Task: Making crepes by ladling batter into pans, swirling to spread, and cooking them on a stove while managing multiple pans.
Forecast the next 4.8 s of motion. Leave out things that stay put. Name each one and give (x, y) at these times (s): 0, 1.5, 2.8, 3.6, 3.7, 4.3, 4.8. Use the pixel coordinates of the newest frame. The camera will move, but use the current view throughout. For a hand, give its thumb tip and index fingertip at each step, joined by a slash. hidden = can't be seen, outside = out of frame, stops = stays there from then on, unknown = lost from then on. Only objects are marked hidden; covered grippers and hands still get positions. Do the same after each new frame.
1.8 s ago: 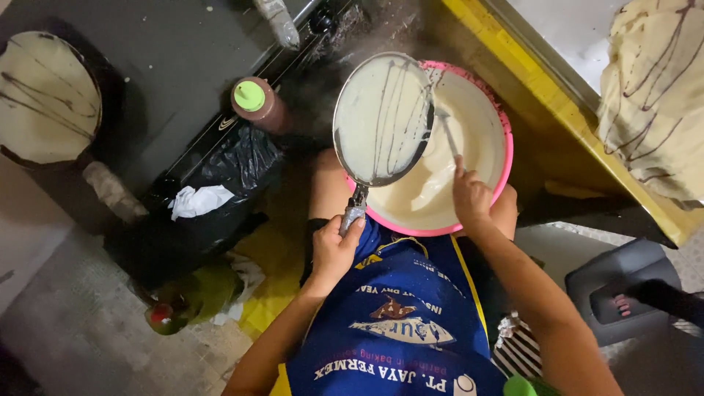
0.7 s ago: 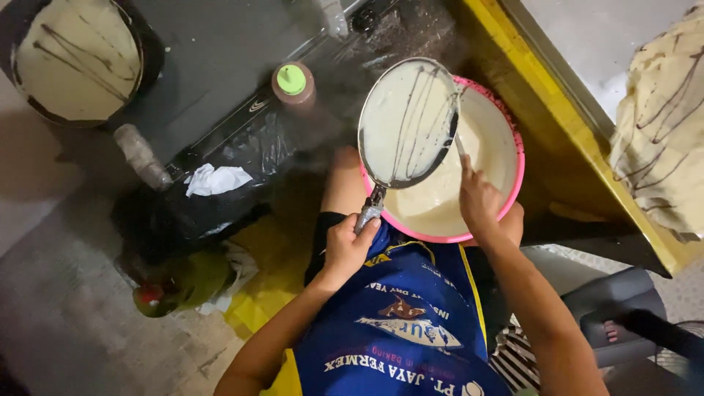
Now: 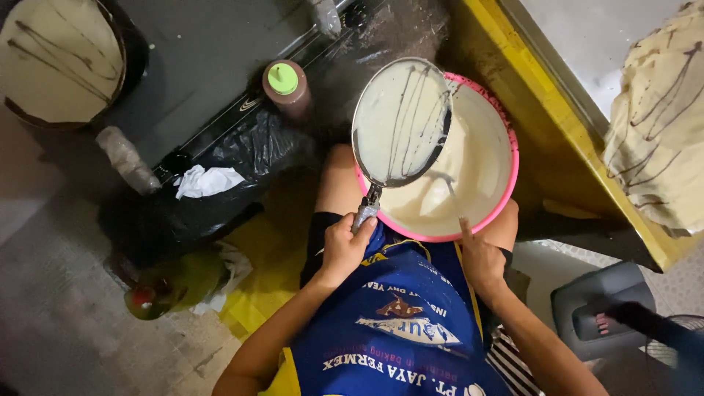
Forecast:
small black frying pan with wrapped handle: (400, 126) (368, 114) (447, 149) (435, 134) (437, 134) (413, 121) outside
ladle with green handle: (454, 200) (456, 208) (482, 194) (476, 199) (474, 200) (474, 207) hidden
left hand: (371, 219)/(363, 231) (353, 225)/(348, 236) (412, 231)/(397, 216) (412, 220)/(395, 212) (413, 220)/(396, 213) (397, 236)/(384, 221) (154, 277)/(148, 283)
right hand: (474, 248)/(462, 217) (467, 248)/(483, 244) (478, 218)/(503, 210) (492, 208)/(493, 208) (492, 208)/(493, 212) (489, 217)/(500, 217) (326, 196)/(334, 165)

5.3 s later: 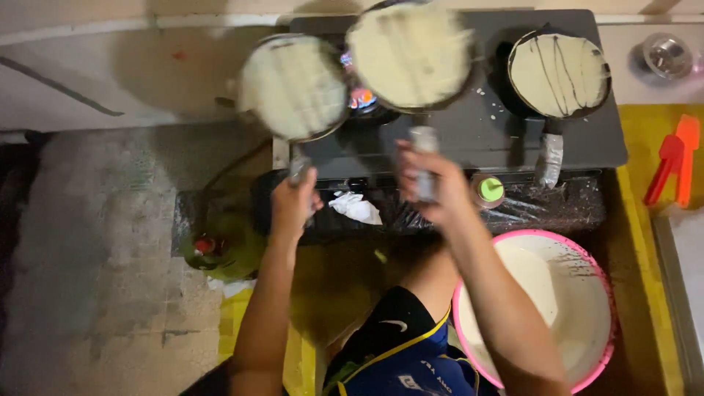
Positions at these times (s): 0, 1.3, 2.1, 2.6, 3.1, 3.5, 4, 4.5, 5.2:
small black frying pan with wrapped handle: (295, 92) (356, 90) stops
small black frying pan with wrapped handle: (411, 59) outside (277, 137) (528, 300) (569, 354) (551, 302) (317, 134) (513, 287) (537, 294)
ladle with green handle: hidden outside outside outside outside outside outside (521, 367) outside
chocolate sauce squeeze bottle with green cap: (487, 191) (487, 191) (471, 191) outside outside outside (454, 199) stops
right hand: (408, 153)/(405, 154) outside (442, 204)/(494, 181) (543, 383)/(578, 367) outside (597, 373)/(626, 375) (434, 214)/(481, 191) (519, 387)/(530, 383) outside

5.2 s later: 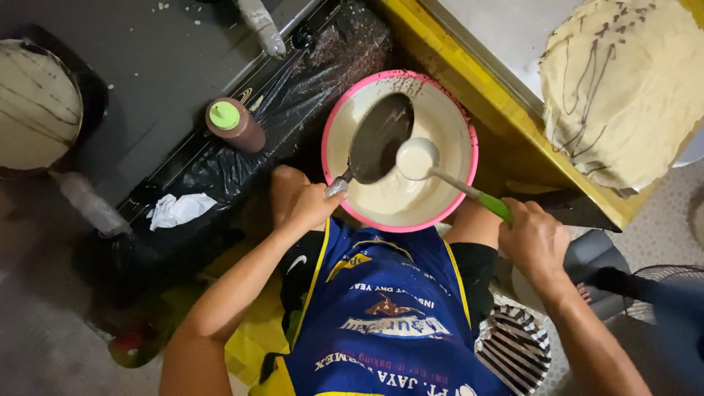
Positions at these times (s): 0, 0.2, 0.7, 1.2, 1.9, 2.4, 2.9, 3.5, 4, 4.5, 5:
small black frying pan with wrapped handle: (380, 141) (387, 141) (374, 126) (415, 107) (438, 154) (396, 139) (392, 144) (348, 92) outside outside outside
small black frying pan with wrapped handle: (257, 22) (257, 22) (257, 22) (257, 22) (257, 22) (257, 22) (257, 22) outside outside (642, 90) (650, 65)
ladle with green handle: (453, 183) (440, 169) (445, 121) (441, 152) (486, 146) (460, 181) (438, 201) (451, 207) (462, 211) stops
left hand: (348, 196)/(328, 204) (355, 188)/(344, 205) (345, 184)/(349, 207) (394, 180)/(392, 198) (390, 216)/(377, 227) (355, 200)/(332, 201) (345, 198)/(327, 204) (349, 179)/(345, 200) outside/(267, 21) (299, 108)/(339, 130) (380, 186)/(382, 203)
right hand: (506, 223)/(505, 202) (494, 217)/(491, 190) (502, 187)/(500, 158) (502, 218)/(497, 188) (512, 212)/(523, 189) (494, 219)/(495, 205) (448, 214)/(457, 210) outside/(248, 19) (459, 22)/(431, 20) (554, 206)/(556, 206) (614, 176)/(645, 144)

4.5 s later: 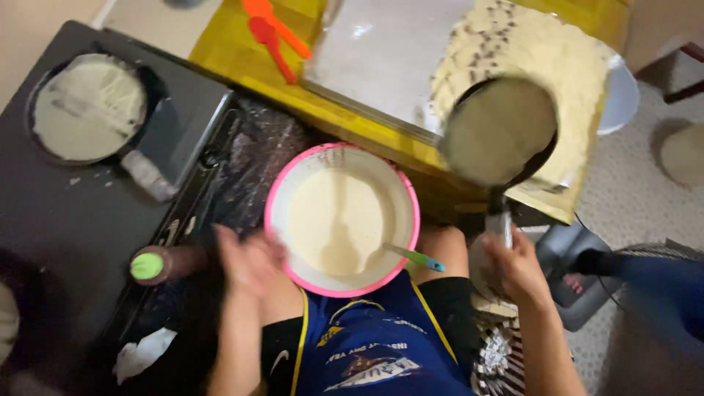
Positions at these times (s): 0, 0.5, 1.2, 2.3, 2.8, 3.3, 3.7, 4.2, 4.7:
small black frying pan with wrapped handle: (500, 134) (505, 107) (91, 233) (332, 280) (274, 284) outside (186, 310) (274, 284) (275, 281)
ladle with green handle: (414, 257) (414, 257) (414, 257) (414, 257) (414, 257) (414, 257) (416, 264) (395, 238) (359, 251)
chocolate sauce squeeze bottle with green cap: (168, 264) (168, 264) hidden (428, 248) (415, 257) (180, 246) (185, 241) stops
left hand: (223, 230)/(270, 232) (324, 271)/(335, 281) (245, 316)/(243, 307) (360, 311)/(354, 320) (329, 309)/(328, 320) outside (273, 350)/(262, 364) (297, 302)/(283, 312) (299, 275)/(299, 291)
right hand: (487, 238)/(491, 235) (535, 188)/(545, 156) (265, 253)/(267, 271) (409, 266)/(417, 231) (379, 271)/(410, 234) (178, 275)/(181, 227) (399, 252)/(403, 245) (450, 235)/(445, 237) (433, 256)/(423, 238)

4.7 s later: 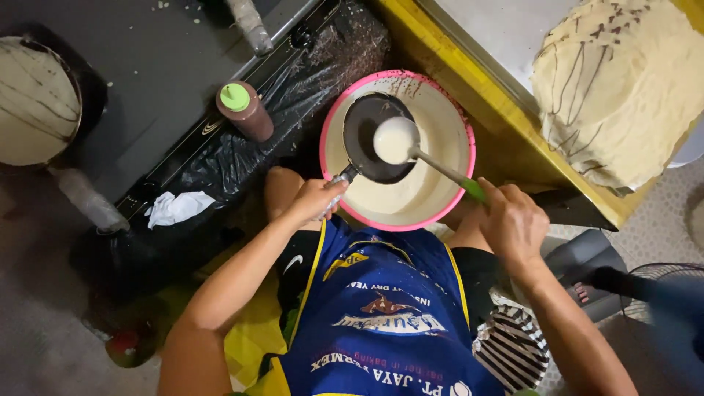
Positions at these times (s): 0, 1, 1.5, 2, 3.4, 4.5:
small black frying pan with wrapped handle: (35, 103) (35, 103) (35, 103) (35, 103) (35, 103) outside
small black frying pan with wrapped handle: (378, 140) (379, 101) (399, 156) (429, 140) (382, 126) (335, 117)
ladle with green handle: (433, 164) (421, 139) (436, 155) (487, 109) (440, 187) (452, 206)
left hand: (346, 183)/(338, 199) (374, 196)/(367, 212) (378, 181)/(363, 201) (394, 225)/(386, 231) (350, 198)/(333, 200) (284, 190)/(285, 193)
right hand: (486, 204)/(483, 183) (488, 178)/(484, 173) (473, 197)/(481, 177) (534, 161)/(529, 150) (474, 218)/(488, 210) (27, 174)/(37, 184)

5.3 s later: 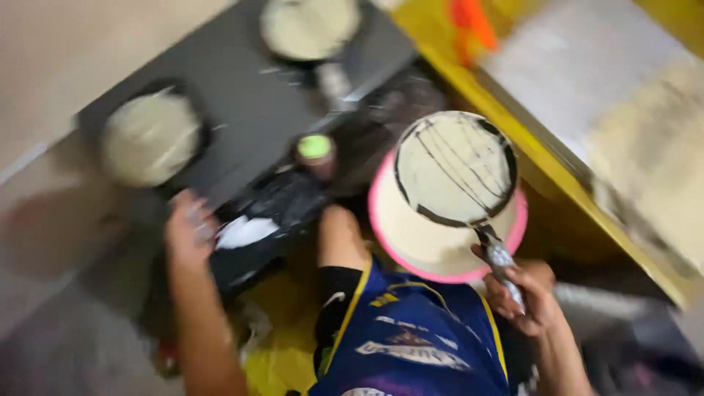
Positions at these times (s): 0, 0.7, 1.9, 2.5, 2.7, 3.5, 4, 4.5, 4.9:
small black frying pan with wrapped handle: (456, 172) (656, 170) (187, 183) (477, 242) (480, 240) (174, 165) (370, 188) (419, 201) (428, 196)
ladle with green handle: (498, 265) (498, 265) (498, 265) (498, 265) (498, 265) (498, 265) (483, 256) (480, 231) (514, 245)
chocolate sauce squeeze bottle with green cap: (317, 156) (317, 156) (335, 149) (534, 252) (530, 293) (329, 169) (314, 165) stops
left hand: (184, 195)/(195, 204) (258, 229)/(233, 230) (255, 288)/(258, 299) (432, 292)/(418, 301) (436, 292)/(421, 300) (272, 269)/(271, 269) (349, 281)/(328, 293) (383, 257)/(362, 266) (385, 236)/(366, 237)
right hand: (508, 274)/(477, 252) (650, 257)/(676, 238) (317, 168)/(342, 145) (509, 267)/(533, 237) (505, 298)/(528, 267) (322, 189)/(337, 152) (491, 244)/(498, 243) (515, 256)/(514, 250) (569, 283)/(575, 269)

